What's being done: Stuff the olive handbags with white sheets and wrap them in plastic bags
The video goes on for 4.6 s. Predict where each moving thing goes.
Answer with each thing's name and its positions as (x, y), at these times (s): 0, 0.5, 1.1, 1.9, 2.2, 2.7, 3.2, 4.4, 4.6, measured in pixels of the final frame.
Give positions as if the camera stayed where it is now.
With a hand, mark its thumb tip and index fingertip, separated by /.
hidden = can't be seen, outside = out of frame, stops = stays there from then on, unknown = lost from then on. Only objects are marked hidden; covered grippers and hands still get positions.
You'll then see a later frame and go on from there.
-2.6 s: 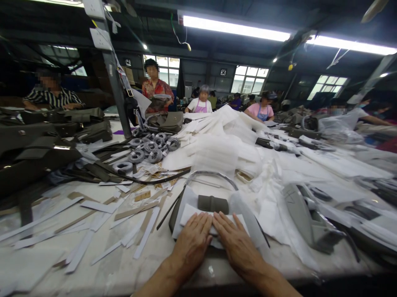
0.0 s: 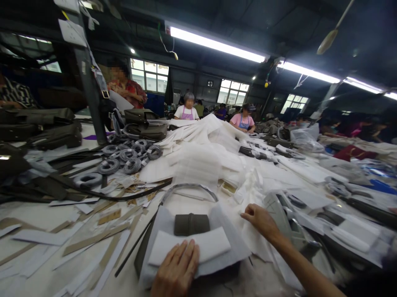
olive handbag with white tissue and foam padding: (189, 241) (189, 241) (189, 241) (189, 241) (189, 241) (189, 241) (189, 241) (187, 225) (186, 225)
translucent white tissue strip: hidden (255, 228) (254, 226) (216, 238) (205, 250) (203, 256) (202, 242) (169, 227) (175, 228)
left hand: (187, 264)/(198, 248) (173, 271)/(193, 254) (175, 271)/(194, 251) (184, 277)/(194, 254) (180, 278)/(190, 257) (180, 275)/(193, 250) (185, 276)/(202, 258) (157, 253)/(163, 229) (160, 255)/(169, 229)
right hand: (243, 213)/(247, 217) (249, 220)/(245, 216) (249, 237)/(248, 241) (220, 235)/(220, 251) outside (220, 227)/(214, 214) (204, 190)/(202, 195) unknown

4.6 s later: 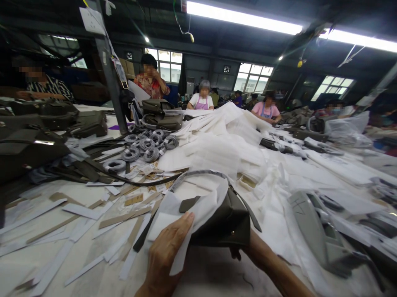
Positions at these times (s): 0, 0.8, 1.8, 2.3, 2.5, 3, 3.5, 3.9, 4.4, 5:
olive handbag with white tissue and foam padding: (205, 216) (204, 230) (215, 236) (215, 236) (216, 236) (213, 230) (208, 230) stops
translucent white tissue strip: (195, 219) (227, 253) (229, 239) (227, 244) (229, 245) (229, 239) (227, 238) (231, 238) (230, 237) (224, 228)
white foam roll: hidden hidden outside outside outside (220, 266) (193, 262) (194, 266) (195, 267) (189, 260)
left hand: (181, 242)/(190, 219) (213, 250)/(230, 238) (210, 248)/(235, 243) (216, 252)/(234, 246) (221, 252)/(233, 249) (223, 258)/(231, 248) (218, 258)/(232, 240) (217, 258)/(231, 242) (228, 272)/(239, 257) (224, 262)/(235, 251)
right hand: (223, 230)/(224, 240) (231, 294)/outside outside unknown

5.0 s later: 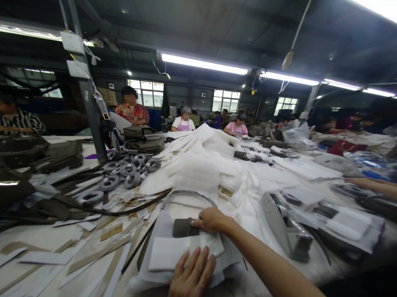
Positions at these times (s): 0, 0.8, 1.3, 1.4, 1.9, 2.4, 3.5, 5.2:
translucent white tissue strip: (205, 241) (210, 247) (211, 255) (211, 256) (223, 276) (218, 264) (214, 250) (213, 250)
white foam roll: (171, 282) (177, 280) (181, 277) (180, 278) (179, 279) (181, 278) (176, 278) (174, 280)
left hand: (205, 275)/(214, 260) (199, 278)/(212, 259) (207, 276)/(214, 269) (206, 275)/(214, 269) (208, 272)/(214, 269) (211, 274)/(215, 268) (209, 268)/(213, 260) (211, 276)/(217, 259)
right hand: (191, 224)/(201, 225) (215, 268)/(212, 269) outside outside outside outside (215, 248)/(216, 254) (294, 221)/(300, 230)

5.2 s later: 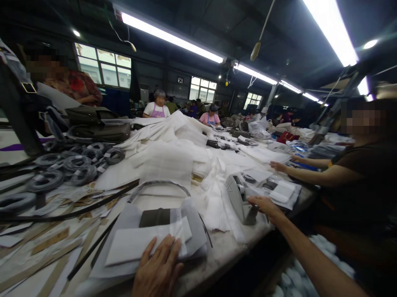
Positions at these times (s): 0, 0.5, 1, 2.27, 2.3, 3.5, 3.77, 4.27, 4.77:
olive handbag with white tissue and foam padding: (152, 235) (152, 235) (152, 235) (152, 235) (152, 235) (156, 242) (157, 240) (159, 240) (161, 236)
white foam roll: (133, 275) (132, 279) (129, 278) (142, 273) (143, 272) (152, 274) (154, 270) (156, 271) (158, 263)
piece of clear tape: hidden (250, 198) (256, 216) (172, 225) (173, 227) hidden hidden hidden hidden
left hand: (175, 259)/(181, 242) (175, 259)/(182, 243) (176, 259)/(182, 244) (183, 260)/(181, 243) (184, 260)/(181, 243) (110, 293)/(127, 266) (117, 293)/(132, 267) outside/(136, 275) (113, 285)/(135, 256)
right hand: (248, 197)/(251, 204) (250, 194)/(250, 194) (258, 217)/(263, 222) (173, 221)/(174, 218) (174, 224)/(175, 223) (158, 263)/(128, 257) (159, 262)/(133, 255) (146, 266)/(133, 257) outside/(132, 250)

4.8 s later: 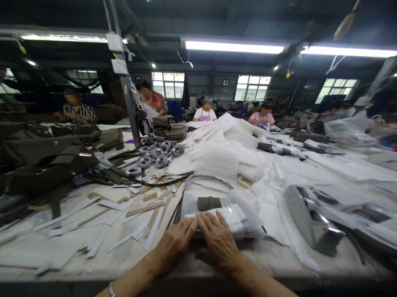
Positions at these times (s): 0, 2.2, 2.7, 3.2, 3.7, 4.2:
olive handbag with white tissue and foam padding: (216, 216) hidden hidden (210, 217) (209, 222) (206, 219)
translucent white tissue strip: hidden (267, 210) (272, 217) (275, 214) (198, 226) (197, 227)
right hand: (196, 251)/(195, 217) (263, 196)/(266, 196) (268, 205)/(269, 204) (274, 190)/(272, 194) (200, 202)/(203, 213) (188, 190)/(195, 193)

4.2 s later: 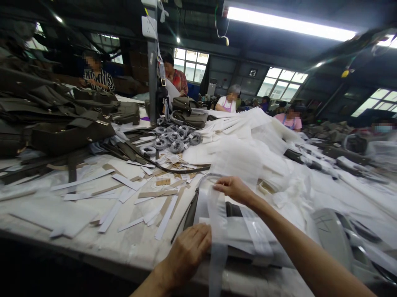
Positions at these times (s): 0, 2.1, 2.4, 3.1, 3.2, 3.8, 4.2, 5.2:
olive handbag with white tissue and foam padding: (234, 229) (236, 209) (238, 222) stops
translucent white tissue strip: (259, 239) (249, 212) (254, 224) stops
translucent white tissue strip: (218, 231) (210, 212) (220, 223) (218, 227) (218, 228) (217, 224) (216, 225) (218, 221)
left hand: (207, 243)/(215, 235) (193, 222)/(205, 211) (203, 233)/(216, 227) (207, 235)/(218, 228) (207, 232)/(218, 225) (207, 227)/(218, 222) (206, 233)/(215, 227) (210, 232)/(215, 233)
right hand: (212, 188)/(219, 193) (213, 259)/(207, 287) unknown

